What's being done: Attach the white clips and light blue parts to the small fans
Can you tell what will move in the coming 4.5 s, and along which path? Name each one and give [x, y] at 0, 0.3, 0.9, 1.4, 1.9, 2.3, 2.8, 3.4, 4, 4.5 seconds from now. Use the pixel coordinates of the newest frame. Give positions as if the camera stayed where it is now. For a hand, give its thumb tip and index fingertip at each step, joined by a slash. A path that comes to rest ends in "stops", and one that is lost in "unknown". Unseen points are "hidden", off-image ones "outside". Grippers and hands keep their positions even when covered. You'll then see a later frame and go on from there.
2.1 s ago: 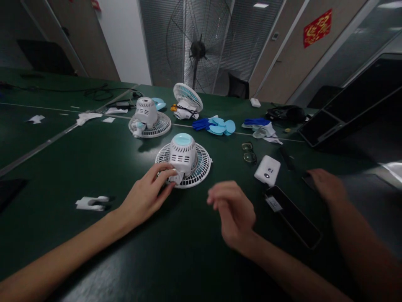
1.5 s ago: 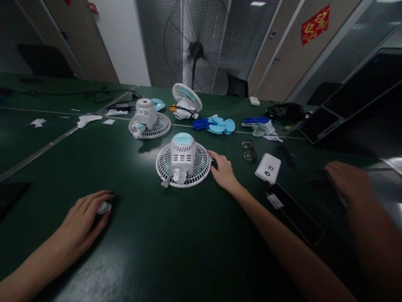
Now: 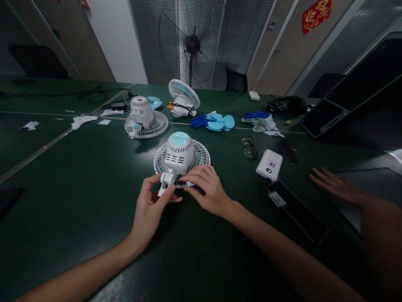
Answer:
white plastic clip: [166, 185] [174, 186] [175, 185] [176, 187] [176, 186] [172, 186] [170, 184] stops
left hand: [175, 188]/[166, 178] [179, 197]/[174, 178] [178, 196]/[175, 181] [181, 196]/[175, 181] [180, 197]/[174, 183] [177, 189]/[169, 178] [175, 189]/[183, 176] [174, 190]/[181, 179] stops
right hand: [186, 188]/[181, 180] [189, 186]/[186, 178] [192, 183]/[187, 176] [194, 184]/[182, 177] [189, 188]/[184, 177] [184, 183]/[185, 186] [186, 187]/[182, 177] [188, 187]/[180, 181] [180, 182]/[185, 189] [186, 189]/[180, 180]

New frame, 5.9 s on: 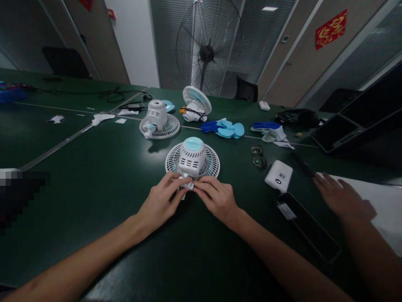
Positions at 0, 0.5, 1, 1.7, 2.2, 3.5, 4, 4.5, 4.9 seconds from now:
right hand: [198, 190]/[194, 185] [196, 183]/[195, 187] [198, 190]/[194, 182] [194, 185]/[196, 178] [197, 192]/[188, 185] [195, 189]/[194, 177] [195, 189]/[194, 176] [196, 190]/[190, 180] [196, 191]/[191, 181]

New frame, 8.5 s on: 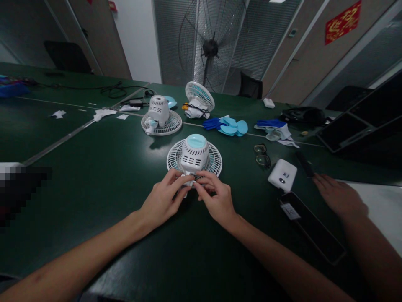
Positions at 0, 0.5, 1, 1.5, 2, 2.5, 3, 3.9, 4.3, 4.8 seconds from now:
right hand: [196, 186]/[196, 174] [197, 188]/[194, 173] [200, 188]/[192, 175] [199, 187]/[192, 176] [197, 186]/[194, 173] [198, 187]/[194, 179] [198, 187]/[194, 180] [196, 184]/[196, 191] [198, 189]/[194, 179] [196, 188]/[192, 183]

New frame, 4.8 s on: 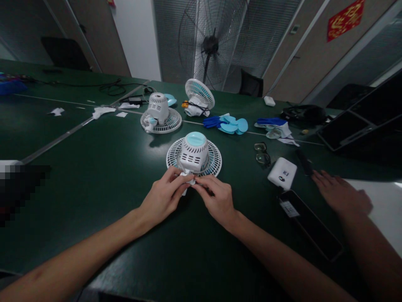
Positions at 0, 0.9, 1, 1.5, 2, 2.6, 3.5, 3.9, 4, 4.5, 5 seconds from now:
right hand: [196, 186]/[192, 181] [196, 183]/[196, 181] [196, 185]/[196, 176] [196, 185]/[193, 180] [196, 181]/[196, 189] [194, 183]/[195, 187] [194, 179]/[196, 191] [196, 188]/[193, 182] [195, 184]/[195, 186] [197, 189]/[193, 183] [196, 188]/[194, 178]

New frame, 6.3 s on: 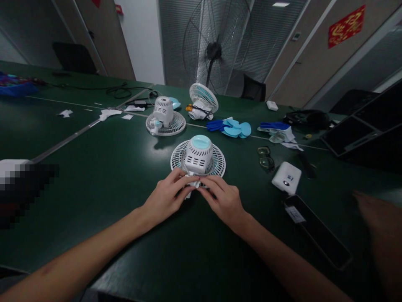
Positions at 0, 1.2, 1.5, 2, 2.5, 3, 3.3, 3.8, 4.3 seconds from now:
right hand: [203, 189]/[199, 180] [198, 181]/[199, 190] [200, 190]/[197, 184] [199, 186]/[198, 181] [199, 179]/[199, 192] [198, 187]/[199, 190] [198, 183]/[197, 189] [198, 181]/[200, 194] [199, 189]/[198, 189]

